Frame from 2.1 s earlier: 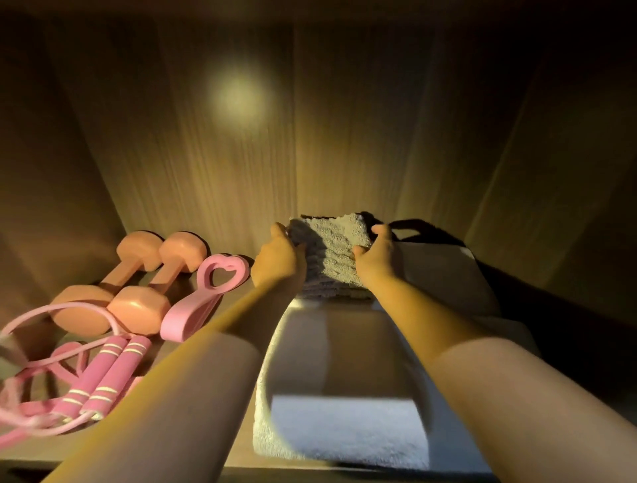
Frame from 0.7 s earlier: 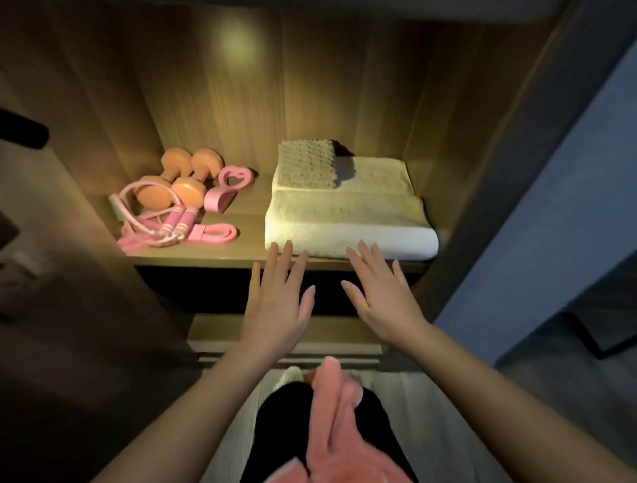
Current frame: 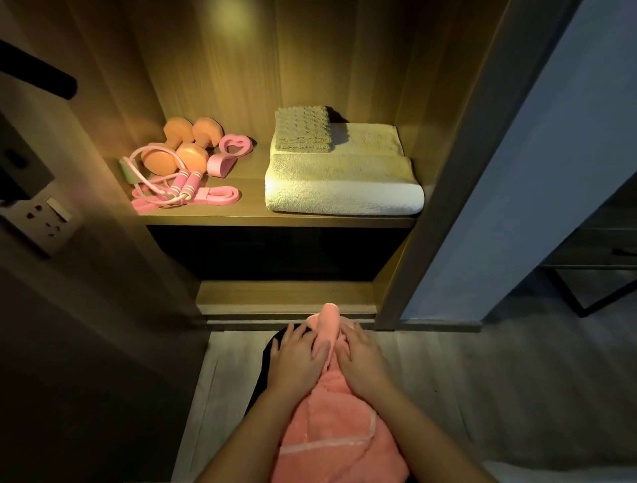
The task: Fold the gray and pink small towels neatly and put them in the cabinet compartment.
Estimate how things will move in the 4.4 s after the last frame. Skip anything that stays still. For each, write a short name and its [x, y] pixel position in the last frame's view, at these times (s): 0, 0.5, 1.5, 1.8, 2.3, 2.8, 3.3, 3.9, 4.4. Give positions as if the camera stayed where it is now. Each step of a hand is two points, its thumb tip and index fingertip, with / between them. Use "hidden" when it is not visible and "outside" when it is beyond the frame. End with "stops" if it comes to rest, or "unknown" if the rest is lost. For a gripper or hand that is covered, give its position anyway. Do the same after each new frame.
pink small towel: [333, 413] [334, 407] [332, 407] [331, 413] [332, 376] [331, 214] [375, 49] [343, 203] [342, 348]
left hand: [322, 339]/[318, 331] [299, 354]/[311, 336] [266, 343]/[256, 329] [267, 339]/[258, 350] [240, 285]/[248, 278] outside unknown
right hand: [341, 339]/[339, 320] [358, 353]/[345, 336] [369, 349]/[357, 335] [367, 323]/[372, 343] [399, 278]/[397, 279] outside outside outside [561, 94]/[514, 107]

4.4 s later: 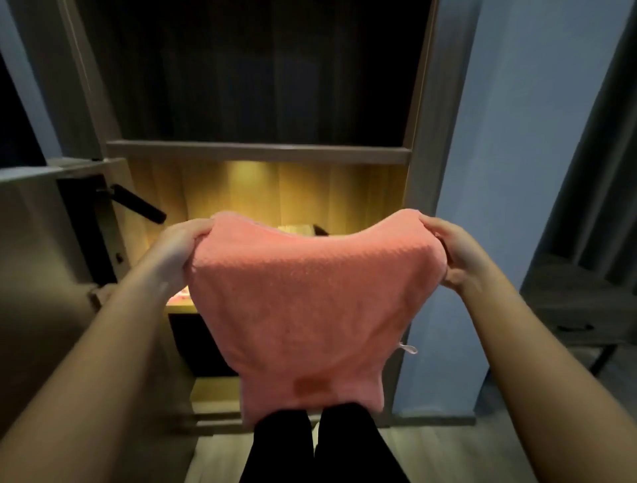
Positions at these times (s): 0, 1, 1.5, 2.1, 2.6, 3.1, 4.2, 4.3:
pink small towel: [317, 314] [316, 452] [321, 476] [320, 473] outside outside [315, 437] [313, 417]
left hand: [219, 226]/[229, 231] [265, 397]/[268, 409] [259, 409]/[263, 418] [262, 397]/[264, 411] [241, 423]/[247, 428] [244, 439]/[246, 454] [239, 365]/[244, 370] [241, 346]/[245, 357]
right hand: [415, 219]/[399, 225] [356, 395]/[359, 408] [369, 402]/[370, 407] [357, 391]/[355, 399] [370, 394]/[363, 401] [368, 406]/[368, 414] [383, 357]/[379, 368] [383, 341]/[380, 357]

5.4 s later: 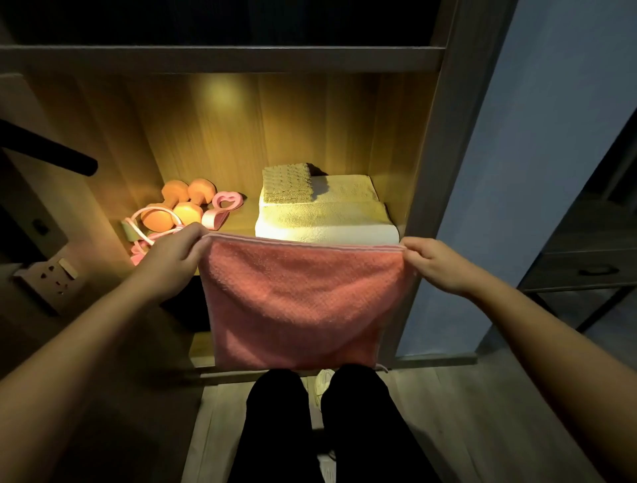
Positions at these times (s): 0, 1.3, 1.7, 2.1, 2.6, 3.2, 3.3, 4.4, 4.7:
pink small towel: [304, 302] [315, 428] [316, 404] [308, 298] [313, 336] [331, 440] [331, 443] [314, 263] [320, 378]
left hand: [211, 237]/[215, 244] [216, 420]/[226, 424] [227, 363]/[239, 372] [203, 238]/[218, 245] [178, 291]/[199, 297] [228, 391]/[238, 401] [230, 396]/[240, 404] [190, 221]/[208, 225] [209, 360]/[225, 365]
right hand: [402, 251]/[406, 264] [411, 397]/[416, 409] [395, 343]/[388, 353] [407, 231]/[402, 236] [434, 274]/[430, 289] [409, 376]/[409, 392] [406, 383]/[404, 397] [430, 215]/[423, 226] [424, 335]/[420, 349]

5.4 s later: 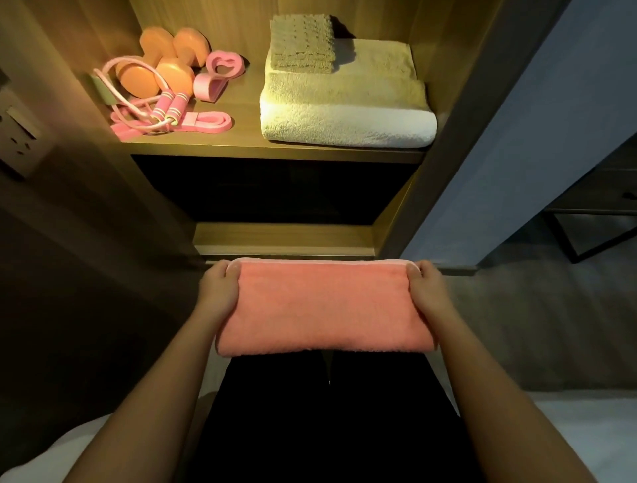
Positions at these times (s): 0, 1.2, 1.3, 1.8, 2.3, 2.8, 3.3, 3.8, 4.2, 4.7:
pink small towel: [324, 306] [325, 299] [326, 294] [328, 255] [327, 301] [324, 295] [323, 305] [328, 287] [337, 259] [333, 258]
left hand: [233, 260]/[241, 265] [243, 256]/[244, 266] [246, 251]/[242, 258] [225, 203]/[230, 214] [245, 251]/[246, 264] [228, 279]/[226, 291] [232, 292]/[232, 311] [239, 249]/[240, 262] [289, 217]/[287, 217] [319, 225]/[317, 225]
right hand: [412, 263]/[405, 269] [405, 262]/[402, 271] [407, 255]/[405, 262] [435, 212]/[430, 221] [407, 260]/[404, 273] [419, 274]/[416, 286] [412, 291]/[411, 305] [412, 263]/[409, 264] [383, 224]/[384, 218] [335, 232]/[338, 222]

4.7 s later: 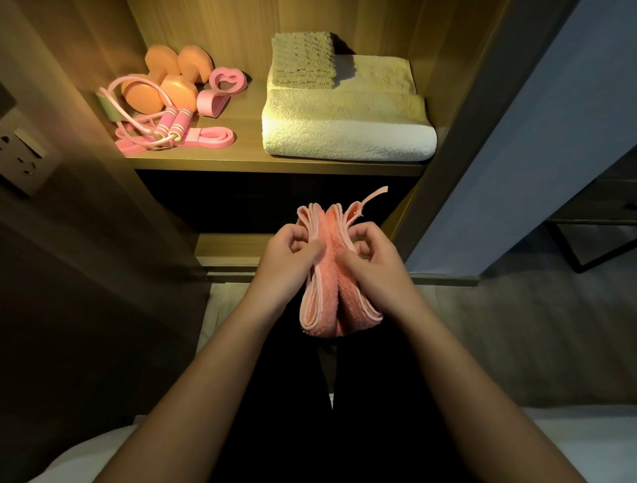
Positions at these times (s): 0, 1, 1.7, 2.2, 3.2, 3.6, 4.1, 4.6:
pink small towel: [334, 274] [327, 276] [301, 271] [298, 259] [292, 236] [302, 237] [297, 236] [330, 240]
left hand: [320, 241]/[319, 241] [322, 252]/[324, 244] [273, 226]/[273, 234] [274, 218]/[264, 225] [228, 184]/[249, 192] [233, 189]/[257, 193] [244, 171]/[264, 184] [273, 203]/[265, 198]
right hand: [336, 248]/[339, 238] [329, 261]/[330, 250] [339, 271]/[349, 234] [329, 288]/[328, 271] [321, 289]/[333, 246] [354, 249]/[355, 238] [359, 261]/[336, 254] [352, 238]/[354, 221]

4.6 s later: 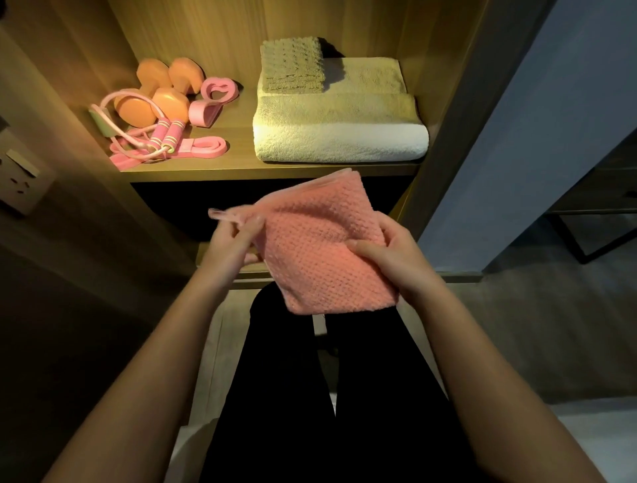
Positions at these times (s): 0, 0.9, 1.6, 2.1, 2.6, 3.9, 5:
pink small towel: [323, 244] [325, 251] [350, 175] [372, 101] [376, 101] [375, 102] [377, 108]
left hand: [264, 211]/[257, 205] [310, 226]/[304, 220] [301, 164]/[302, 162] [329, 90]/[322, 84] [348, 88]/[349, 98] [346, 92]/[334, 91] [376, 101]/[363, 82]
right hand: [345, 241]/[347, 224] [355, 258]/[357, 238] [379, 166]/[375, 166] [430, 93]/[409, 97] [412, 97]/[411, 99] [413, 121]/[404, 111] [380, 103]/[392, 83]

